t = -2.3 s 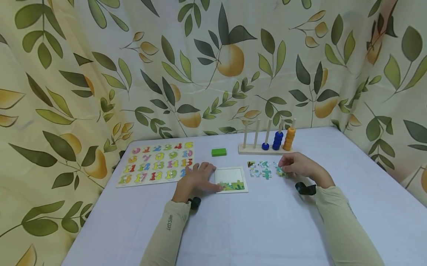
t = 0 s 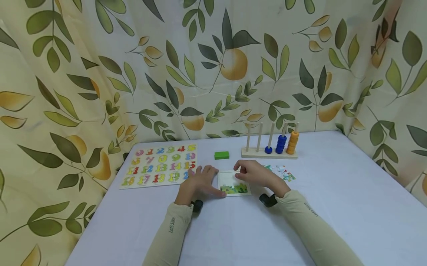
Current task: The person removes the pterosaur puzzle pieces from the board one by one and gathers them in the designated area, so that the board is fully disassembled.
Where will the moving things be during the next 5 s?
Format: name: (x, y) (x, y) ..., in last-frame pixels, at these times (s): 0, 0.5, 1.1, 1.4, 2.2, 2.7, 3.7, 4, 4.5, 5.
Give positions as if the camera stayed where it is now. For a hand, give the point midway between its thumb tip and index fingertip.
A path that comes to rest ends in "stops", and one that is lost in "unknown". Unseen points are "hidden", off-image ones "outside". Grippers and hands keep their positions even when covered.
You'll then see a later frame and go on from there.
green corner puzzle piece with dark patch: (225, 189) (225, 189) (223, 188) (224, 188) (225, 187) (230, 183) (261, 183) (260, 186) stops
right hand: (242, 174) (232, 185) (233, 187) (232, 187) (234, 183) (239, 179) (267, 179) (267, 183) stops

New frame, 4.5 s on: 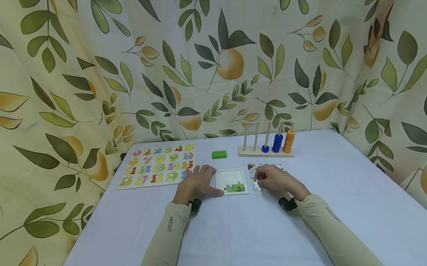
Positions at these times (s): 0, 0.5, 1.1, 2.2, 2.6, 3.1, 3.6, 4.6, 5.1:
green and teal edge puzzle piece: (230, 188) (230, 188) (230, 188) (230, 188) (229, 188) (230, 188) (232, 187) (249, 182) (259, 179)
right hand: (264, 182) (264, 182) (263, 182) (238, 189) (238, 188) (239, 185) (240, 184) (259, 178) (269, 177)

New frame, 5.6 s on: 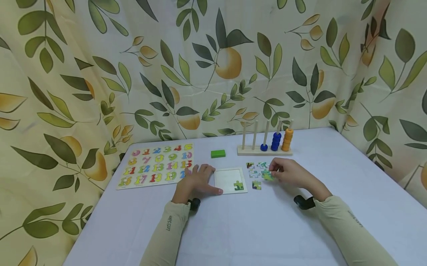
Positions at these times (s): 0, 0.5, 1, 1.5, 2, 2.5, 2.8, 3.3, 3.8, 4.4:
green and teal edge puzzle piece: (268, 176) (272, 181) (272, 184) stops
right hand: (277, 173) (281, 180) (281, 183) (280, 184) (280, 184) (278, 182) (269, 178) (251, 178) (247, 184) (247, 184)

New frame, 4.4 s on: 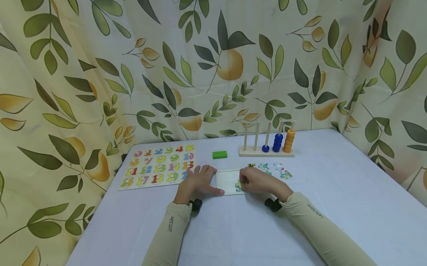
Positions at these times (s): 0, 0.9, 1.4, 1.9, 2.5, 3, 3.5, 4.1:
green corner puzzle piece with leaf pattern: (240, 186) (245, 184) (256, 180) (270, 179) (288, 180) (291, 185) (290, 186) hidden
right hand: (249, 185) (253, 180) (265, 179) (278, 176) (298, 179) (300, 181) (298, 183) unknown

